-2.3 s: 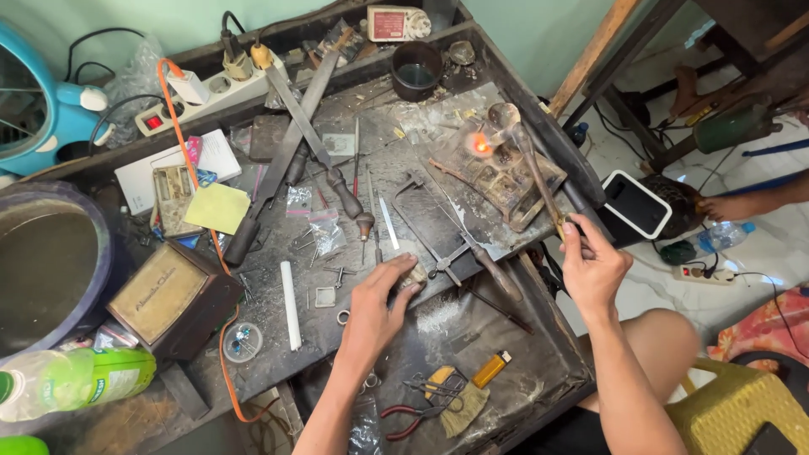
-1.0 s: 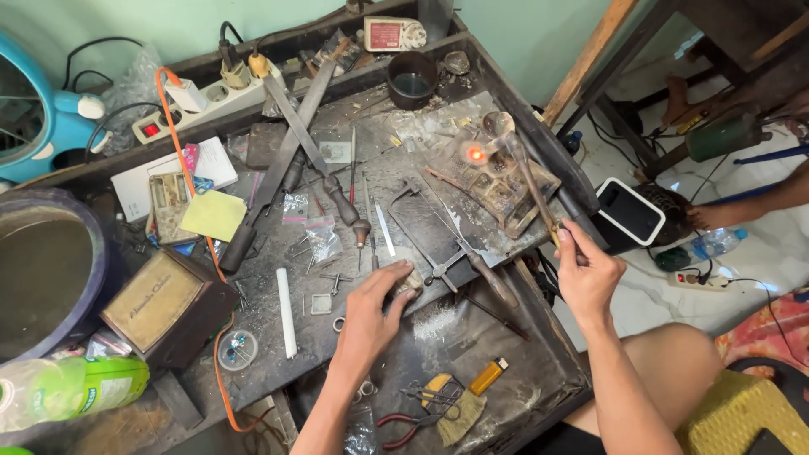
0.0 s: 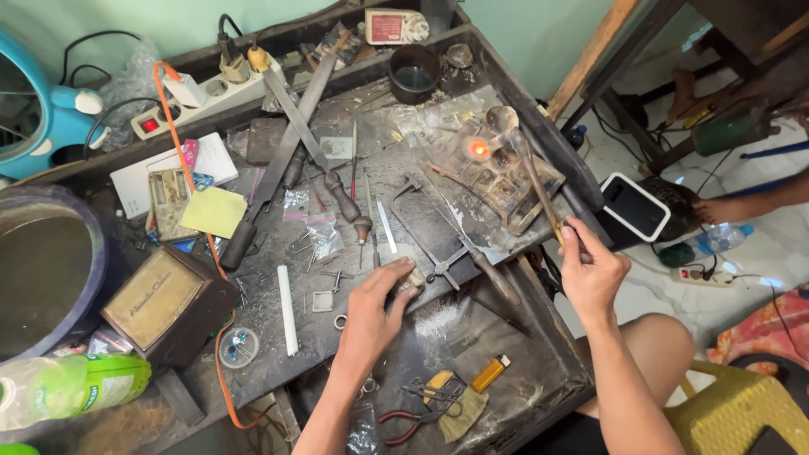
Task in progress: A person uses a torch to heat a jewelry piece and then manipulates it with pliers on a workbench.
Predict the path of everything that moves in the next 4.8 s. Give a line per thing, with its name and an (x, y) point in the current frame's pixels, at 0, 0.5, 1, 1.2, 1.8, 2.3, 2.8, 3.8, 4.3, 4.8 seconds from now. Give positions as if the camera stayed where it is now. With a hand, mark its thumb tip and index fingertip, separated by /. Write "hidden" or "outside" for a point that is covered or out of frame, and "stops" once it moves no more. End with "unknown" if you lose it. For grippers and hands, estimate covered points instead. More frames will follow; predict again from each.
brass gas torch: (538, 190) (538, 190) (537, 191) (536, 191) (540, 192) (538, 185) (546, 179) (522, 99) (525, 105) (525, 105)
long thin dark file: (499, 315) (499, 315) (499, 315) (499, 315) (499, 315) (499, 315) (499, 315) (499, 315) (504, 316) (521, 324)
right hand: (568, 230)/(567, 219) (568, 229)/(567, 219) (566, 230)/(566, 221) (565, 231)/(565, 221) (567, 232)/(568, 223) (567, 221)/(568, 226) (568, 204)/(578, 231) (543, 122)/(545, 119) (509, 317)/(512, 321) (543, 364)/(524, 342)

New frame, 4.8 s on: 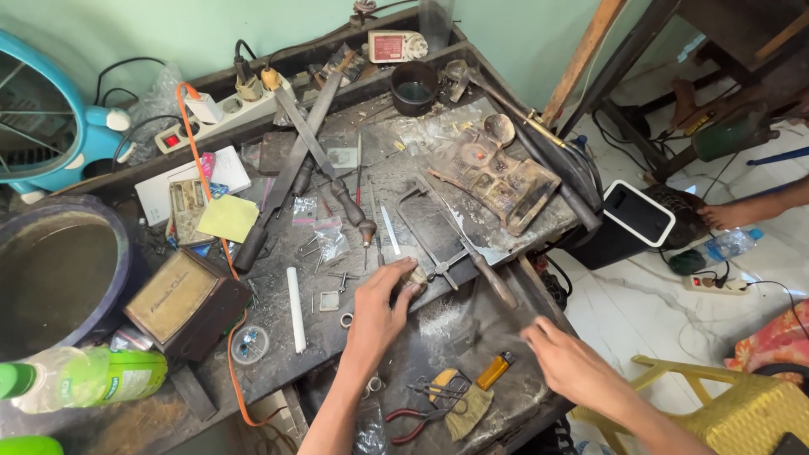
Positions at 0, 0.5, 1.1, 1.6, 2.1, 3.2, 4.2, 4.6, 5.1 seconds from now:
long thin dark file: (521, 321) (521, 174) (502, 168) (502, 170) (504, 171) (503, 172) (505, 163) (507, 172) (481, 224)
right hand: (545, 362)/(526, 340) (527, 185)/(528, 179) (509, 178)/(506, 173) (509, 181)/(505, 176) (512, 182)/(510, 176) (513, 185)/(510, 179) (512, 175)/(509, 170) (515, 187)/(512, 176) (492, 234)/(488, 225)

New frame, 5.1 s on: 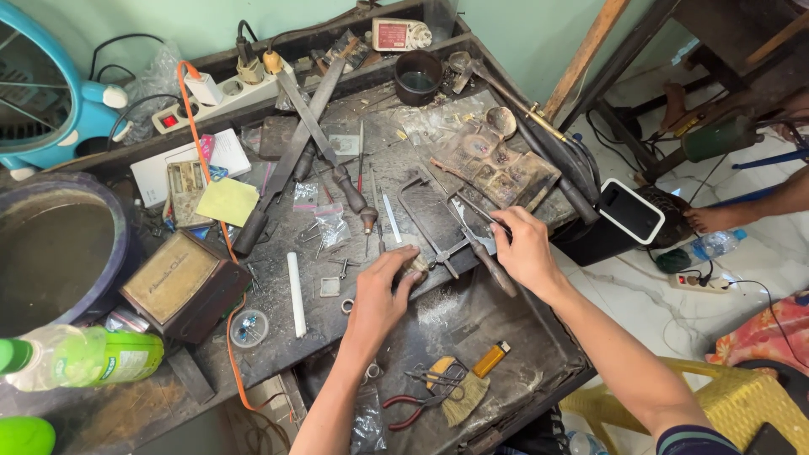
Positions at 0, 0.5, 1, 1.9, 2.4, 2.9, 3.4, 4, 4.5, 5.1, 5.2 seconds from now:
jeweler's saw with wooden handle: (458, 233) (458, 233) (458, 233) (458, 233) (458, 233) (453, 233) (406, 177) (363, 168) stops
long thin dark file: (484, 214) (498, 223) (495, 220) (493, 220) (493, 223) (486, 216) stops
left hand: (418, 274)/(420, 253) (419, 275)/(421, 256) (419, 276)/(419, 258) (418, 273)/(419, 253) (433, 286)/(427, 260) (424, 295)/(432, 274) (418, 293)/(423, 273) (419, 289)/(429, 273) (343, 269)/(331, 259) (96, 369)/outside (95, 370)/outside
right hand: (494, 224)/(490, 215) (548, 253)/(545, 270) (517, 268)/(530, 268) (518, 272)/(531, 271) (524, 264)/(532, 262) (475, 266)/(481, 239) (425, 195)/(430, 182) (377, 191)/(386, 179) (428, 220)/(422, 215) (388, 219)/(395, 219) (384, 216)/(402, 223)

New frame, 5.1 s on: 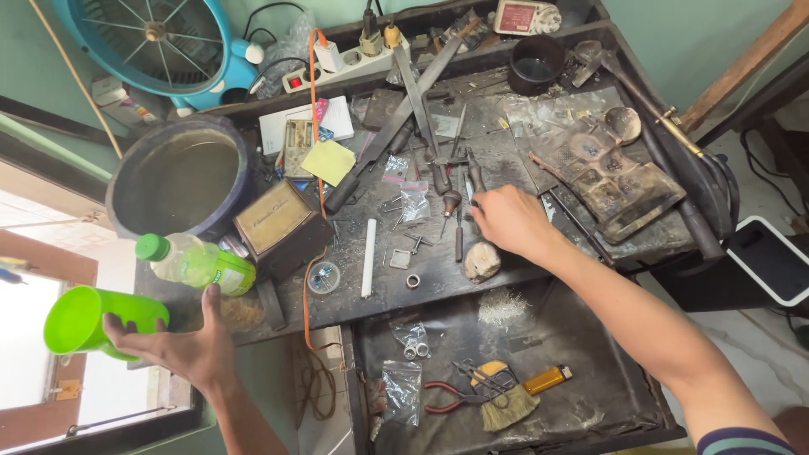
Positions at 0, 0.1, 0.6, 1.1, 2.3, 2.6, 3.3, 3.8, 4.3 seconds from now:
plastic bottle with green cap and label: (198, 263) (198, 263) (199, 262) (207, 255) (583, 94) stops
metal tweezers: (550, 210) (550, 210) (550, 210) (553, 211) (619, 166) stops
left hand: (208, 282)/(109, 314) (207, 283)/(110, 313) (231, 280)/(144, 278) (254, 265)/(177, 254) (590, 104)/(604, 91) (597, 107)/(606, 94) (602, 106)/(603, 96) (607, 106)/(603, 100) (602, 107)/(599, 101)
right hand: (474, 210)/(481, 212) (471, 206)/(487, 217) (468, 215)/(480, 212) (553, 228)/(557, 226) (625, 172)/(631, 159) (622, 174)/(630, 160) (621, 173)/(630, 159) (622, 172)/(628, 159) (617, 173)/(623, 163)

